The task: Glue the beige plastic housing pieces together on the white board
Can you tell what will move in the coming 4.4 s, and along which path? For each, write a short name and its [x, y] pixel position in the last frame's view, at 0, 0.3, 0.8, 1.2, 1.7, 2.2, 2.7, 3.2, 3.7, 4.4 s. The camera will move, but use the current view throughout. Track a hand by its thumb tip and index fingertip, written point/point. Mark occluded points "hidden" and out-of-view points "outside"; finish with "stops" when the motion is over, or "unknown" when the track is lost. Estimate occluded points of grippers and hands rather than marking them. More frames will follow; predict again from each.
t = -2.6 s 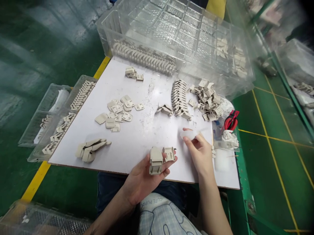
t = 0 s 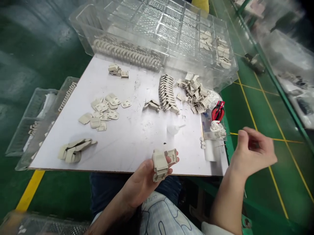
beige seat-shaped housing: [160, 165] [159, 178] [145, 153] [143, 150] [146, 151] [156, 147] [158, 149] [159, 150] [152, 156] [155, 165]
small beige bracket piece: [171, 157] [172, 161] [179, 150] [160, 150] [156, 152] [159, 156] [160, 161] [159, 161] [149, 169] [146, 166]
left hand: [153, 158]/[169, 161] [147, 179]/[169, 178] [143, 152]/[153, 147] [143, 148]/[148, 142] [154, 156]/[150, 144] [155, 159]/[156, 156] [150, 165]/[159, 160] [150, 163]/[157, 160] [150, 165]/[151, 164] [152, 169]/[153, 163]
right hand: [246, 132]/[248, 136] [183, 150]/[178, 158] [188, 153]/[176, 141] [161, 156]/[161, 144] [157, 159]/[156, 146] [157, 158]/[158, 147] [159, 162]/[157, 152] [159, 163]/[159, 150] [147, 171]/[154, 161] [163, 152]/[158, 163]

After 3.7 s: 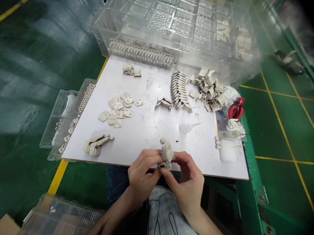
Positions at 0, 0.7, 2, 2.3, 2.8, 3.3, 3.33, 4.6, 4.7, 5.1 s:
beige seat-shaped housing: [167, 152] [170, 161] [172, 157] [170, 158] [174, 171] [176, 177] [176, 177] [152, 154] [137, 155] [107, 149]
small beige bracket piece: [164, 165] [162, 162] [163, 157] [162, 157] [169, 169] hidden hidden [145, 158] [132, 162] hidden
left hand: [165, 161]/[167, 160] [168, 165]/[167, 160] [163, 155]/[163, 155] [165, 156]/[166, 154] [168, 166]/[170, 168] [172, 170]/[172, 176] [172, 170]/[172, 175] [135, 167]/[130, 155] [105, 167]/[97, 155] [112, 155]/[80, 144]
right hand: [163, 167]/[169, 158] [179, 149]/[173, 159] [175, 158]/[174, 154] [174, 161]/[171, 152] [173, 161]/[163, 162] [177, 174]/[167, 164] [178, 174]/[167, 164] [157, 155]/[154, 154] [144, 152]/[138, 150] [114, 144]/[110, 144]

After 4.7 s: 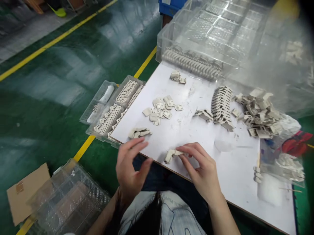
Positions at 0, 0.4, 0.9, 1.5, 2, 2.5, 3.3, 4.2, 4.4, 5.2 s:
translucent glue bottle: [224, 146] [224, 146] [224, 146] [224, 146] [224, 146] [222, 146] [244, 167] [256, 180] [256, 180] [250, 173]
beige seat-shaped housing: [173, 155] [146, 140] stops
beige seat-shaped housing: [203, 116] [203, 116] [203, 116] [203, 116] [203, 114] [191, 144] [193, 149] [192, 167] [203, 174] [198, 166]
beige seat-shaped housing: [205, 113] [205, 113] [205, 113] [205, 113] [206, 112] [194, 141] stops
left hand: [152, 155]/[149, 142] [148, 146]/[132, 128] [144, 142]/[133, 129] [142, 146]/[125, 130] [200, 118]/[208, 109] [191, 142]/[198, 138] [193, 155]/[196, 147] [200, 180]/[201, 165] [209, 186]/[208, 168] [198, 162]/[205, 160]
right hand: [181, 154]/[176, 151] [154, 137]/[151, 136] [153, 138]/[150, 137] [180, 150]/[176, 147] [244, 169]/[242, 166] [220, 146]/[220, 145] [240, 167]/[236, 163] [279, 174]/[248, 181] [289, 177]/[249, 184] [256, 160]/[247, 182]

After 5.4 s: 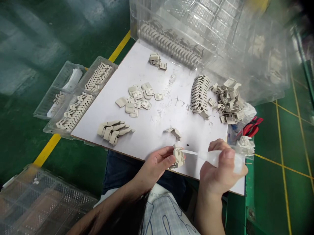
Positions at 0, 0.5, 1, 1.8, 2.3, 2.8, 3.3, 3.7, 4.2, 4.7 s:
translucent glue bottle: [222, 159] [220, 159] [224, 159] [222, 165] [224, 164] [230, 150] [202, 134] stops
beige seat-shaped housing: [178, 157] [179, 157] [179, 156] [178, 156] [179, 155] [179, 155] [176, 159] [166, 169] [134, 176] [165, 200]
flat beige cover plate: hidden hidden hidden hidden hidden hidden hidden hidden [148, 108] [172, 181]
left hand: [177, 155]/[184, 150] [177, 156]/[184, 149] [177, 155]/[185, 149] [178, 155]/[184, 149] [177, 154]/[184, 150] [177, 154]/[182, 150] [176, 159]/[182, 151] [167, 176]/[176, 159] [138, 184]/[154, 164] [159, 217]/[175, 194]
right hand: [226, 148]/[218, 168] [223, 148]/[216, 167] [227, 148]/[219, 167] [224, 153]/[219, 172] [225, 152]/[220, 173] [248, 147]/[222, 155] [194, 134]/[200, 143] [182, 124]/[183, 120] [147, 113]/[150, 115] [175, 178]/[168, 182]

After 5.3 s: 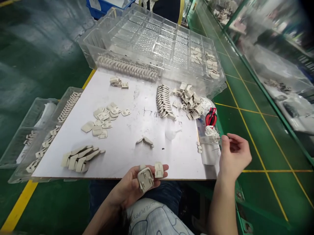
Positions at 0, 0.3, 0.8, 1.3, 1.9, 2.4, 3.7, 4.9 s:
thin metal rod: [217, 149] [207, 150] [184, 154] [181, 156] [183, 156] [240, 147] [211, 150] [211, 150]
beige seat-shaped housing: [146, 179] [143, 174] [141, 172] [141, 171] [139, 171] [144, 171] [150, 173] [151, 161]
flat beige cover plate: [159, 170] [156, 166] [154, 164] [154, 164] [153, 163] [156, 162] [164, 167] [156, 163]
left hand: [139, 181]/[154, 172] [137, 176]/[152, 167] [137, 171]/[150, 165] [136, 171]/[150, 165] [135, 170]/[149, 163] [137, 169]/[150, 163] [149, 176]/[158, 167] [153, 166]/[151, 159]
right hand: [225, 135]/[228, 138] [231, 135]/[226, 141] [195, 144]/[190, 153] [190, 145]/[186, 157] [194, 145]/[190, 157] [262, 148]/[252, 155] [164, 173]/[161, 158] [156, 169]/[155, 156]

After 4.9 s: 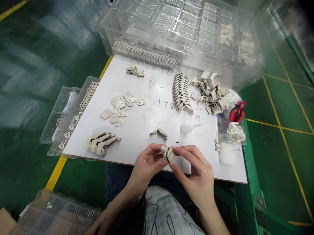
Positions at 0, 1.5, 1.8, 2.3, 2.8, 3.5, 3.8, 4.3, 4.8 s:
beige seat-shaped housing: [167, 153] [171, 156] [172, 158] [173, 158] [171, 159] [172, 161] [172, 160] [170, 159] [154, 144]
flat beige cover plate: [171, 155] [171, 156] [173, 159] [173, 160] [172, 161] [172, 163] [172, 162] [170, 161] [154, 144]
left hand: [169, 158]/[166, 151] [168, 157]/[168, 162] [168, 160]/[170, 165] [169, 160]/[170, 165] [166, 156]/[168, 165] [167, 155]/[171, 162] [168, 159]/[169, 166] [167, 155]/[167, 158] [150, 144]/[160, 141]
right hand: [171, 162]/[171, 149] [172, 159]/[171, 158] [174, 160]/[175, 164] [174, 161]/[176, 165] [171, 163]/[172, 165] [175, 160]/[176, 165] [175, 159]/[175, 165] [172, 168]/[171, 165] [217, 114]/[213, 111]

